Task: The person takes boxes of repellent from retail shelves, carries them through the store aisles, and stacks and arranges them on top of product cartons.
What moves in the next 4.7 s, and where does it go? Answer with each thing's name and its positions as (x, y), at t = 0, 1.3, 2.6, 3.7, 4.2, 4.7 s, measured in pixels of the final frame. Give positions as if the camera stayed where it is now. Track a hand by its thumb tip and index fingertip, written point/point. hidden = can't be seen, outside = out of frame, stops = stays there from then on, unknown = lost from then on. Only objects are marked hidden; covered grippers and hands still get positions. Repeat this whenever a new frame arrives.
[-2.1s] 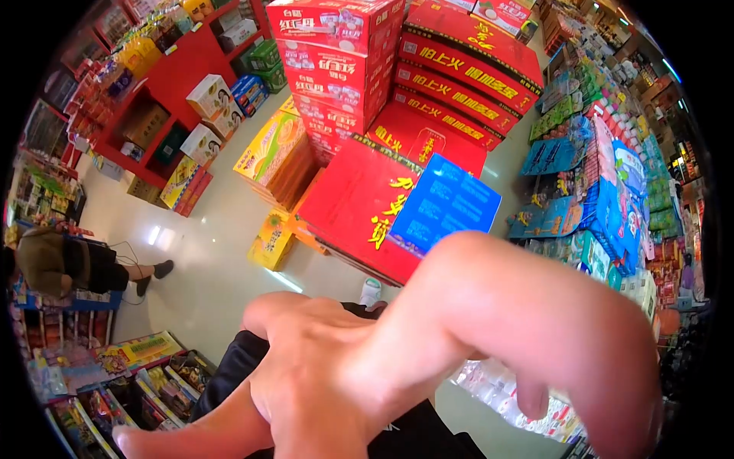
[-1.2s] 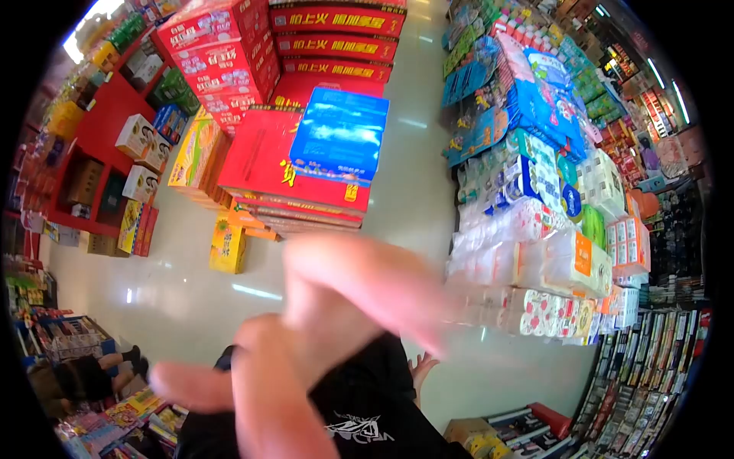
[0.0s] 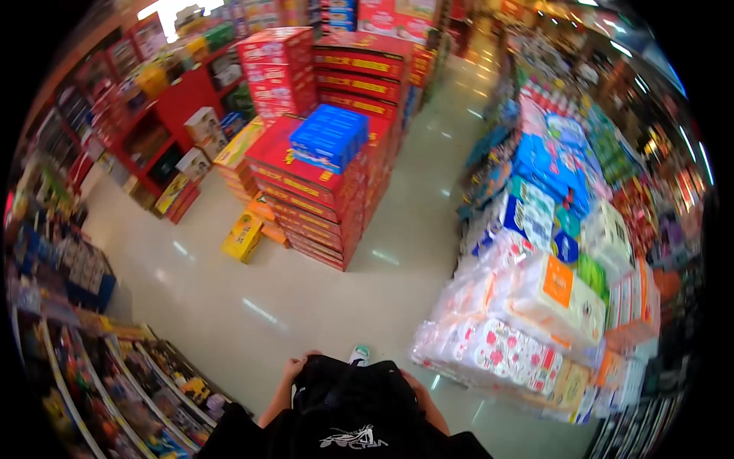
left hand: (308, 357)/(298, 362) outside outside unknown
right hand: (390, 371)/(386, 368) outside outside outside outside unknown

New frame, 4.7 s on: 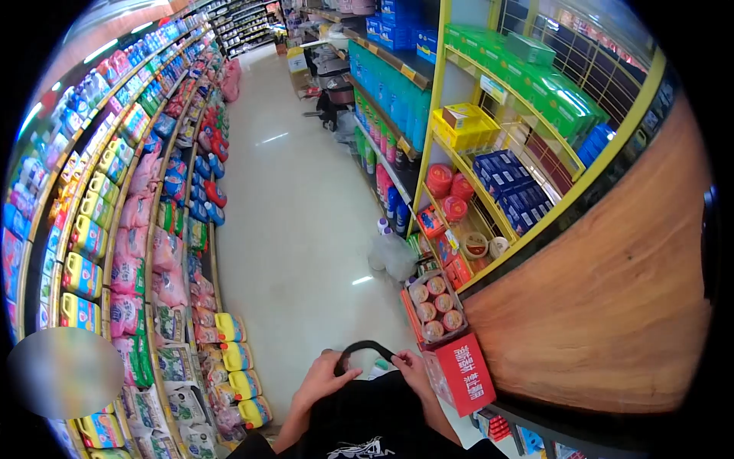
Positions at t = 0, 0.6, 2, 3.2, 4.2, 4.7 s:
blue multipack of mosquito repellent boxes: (377, 29) (377, 29) (377, 29) (377, 26) (343, 43) (340, 109)
left hand: (358, 372)/(346, 365) (316, 278)/(318, 259) (316, 112)/(318, 113) (365, 34)/(375, 19) (341, 47)/(350, 46) (349, 106)/(355, 116)
right hand: (392, 358)/(393, 359) (338, 277)/(341, 274) (344, 110)/(350, 107) (369, 30)/(373, 20) (329, 38)/(353, 23) (309, 96)/(351, 102)

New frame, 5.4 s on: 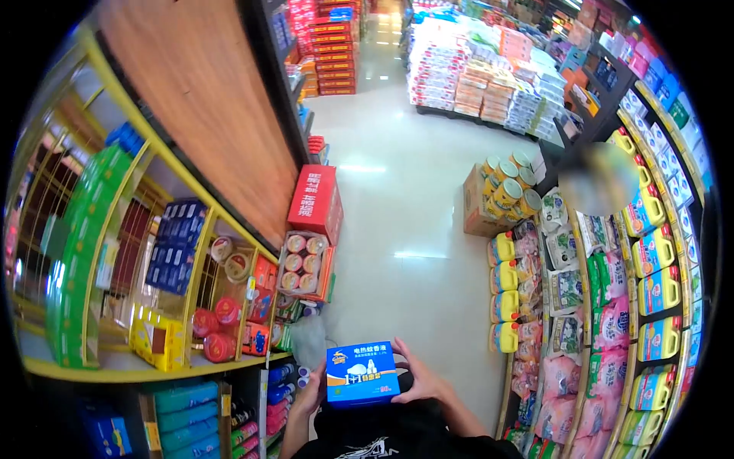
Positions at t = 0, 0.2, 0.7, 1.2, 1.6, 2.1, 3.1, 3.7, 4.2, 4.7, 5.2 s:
blue multipack of mosquito repellent boxes: (362, 373) (377, 343) (400, 223) (406, 197) (420, 168) (451, 131) (413, 84) (406, 78) (410, 71) (421, 70) (429, 61)
left hand: (311, 373)/(330, 356) (331, 371)/(338, 332) (371, 234)/(371, 216) (377, 194)/(381, 192) (397, 164)/(394, 168) (436, 123)/(428, 131) (399, 83)/(395, 88) (391, 76)/(389, 83) (396, 69)/(394, 75) (408, 62)/(409, 69) (418, 54)/(416, 60)
right hand: (391, 400)/(396, 339) (406, 361)/(410, 309) (426, 229)/(431, 209) (434, 200)/(443, 197) (446, 166)/(448, 168) (474, 130)/(473, 135) (429, 76)/(435, 84) (417, 71)/(426, 79) (421, 66)/(431, 73) unknown

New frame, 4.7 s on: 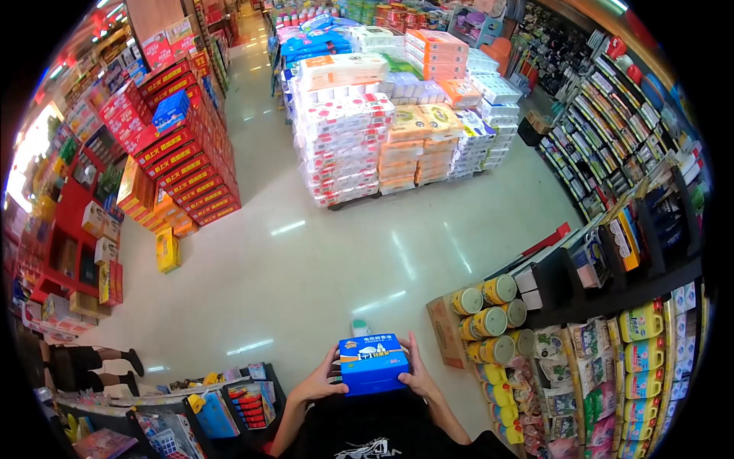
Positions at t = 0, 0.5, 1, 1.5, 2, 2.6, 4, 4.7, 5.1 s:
blue multipack of mosquito repellent boxes: (373, 363) (379, 315) (354, 278) (272, 237) (226, 220) (212, 172) (182, 138) (174, 126) (169, 123)
left hand: (349, 391)/(340, 343) (357, 341)/(342, 299) (337, 309)/(320, 265) (249, 261)/(249, 225) (207, 246)/(208, 214) (195, 192)/(197, 176) unknown

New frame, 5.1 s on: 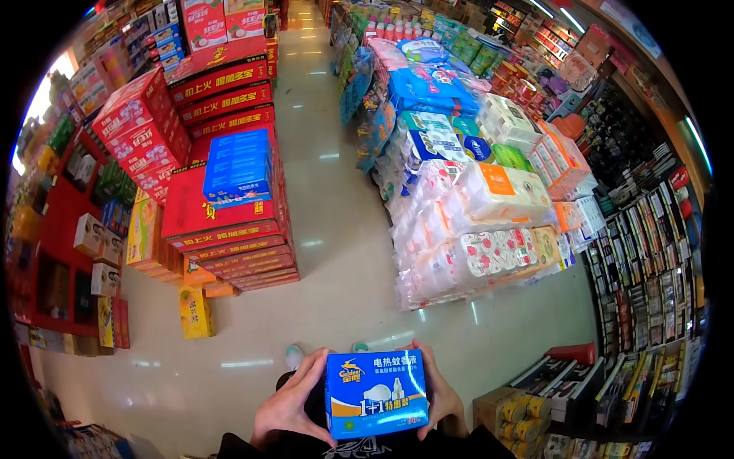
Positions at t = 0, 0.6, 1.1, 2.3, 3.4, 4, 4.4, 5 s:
blue multipack of mosquito repellent boxes: (377, 394) (374, 397) (361, 394) (354, 389) (332, 386) (266, 384) (249, 372) (257, 283)
left hand: (336, 445)/(325, 349) (332, 441)/(329, 351) (316, 440)/(314, 353) (311, 434)/(303, 351) (290, 430)/(283, 347) (234, 424)/(222, 342) (221, 411)/(213, 332) (221, 324)/(228, 253)
right hand: (421, 441)/(415, 340) (416, 446)/(416, 345) (404, 444)/(400, 344) (388, 438)/(396, 344) (363, 439)/(377, 342) (299, 435)/(309, 342) (272, 424)/(291, 333) (270, 324)/(298, 250)

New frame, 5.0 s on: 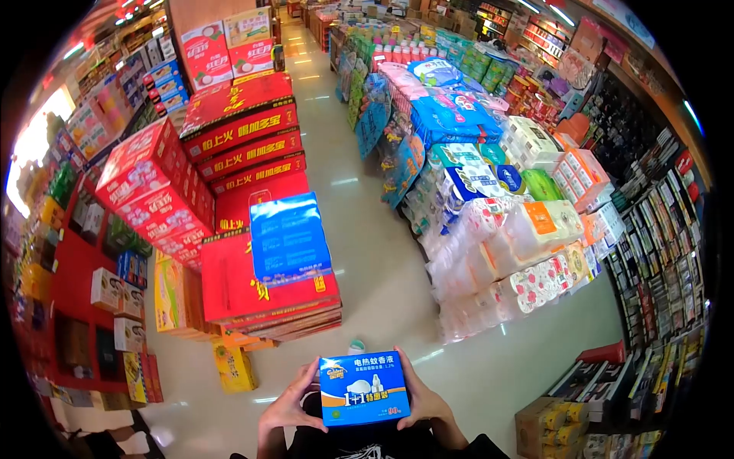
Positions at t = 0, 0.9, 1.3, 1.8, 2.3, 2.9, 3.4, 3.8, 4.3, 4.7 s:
blue multipack of mosquito repellent boxes: (364, 389) (238, 327) (217, 312) (208, 298) (215, 292) (217, 278) (216, 266) (213, 258) stops
left hand: (329, 431)/(317, 358) (218, 374)/(213, 311) (196, 347)/(200, 299) (188, 330)/(192, 283) (203, 314)/(197, 289) (204, 295)/(205, 285) (202, 280)/(205, 274) (194, 265)/(196, 251) (196, 253)/(202, 244) (196, 251)/(203, 241)
right hand: (395, 431)/(398, 347) (263, 368)/(261, 280) (229, 342)/(239, 277) (217, 329)/(231, 267) (221, 316)/(233, 266) (219, 295)/(240, 256) (227, 284)/(235, 250) (228, 279)/(237, 245) stops

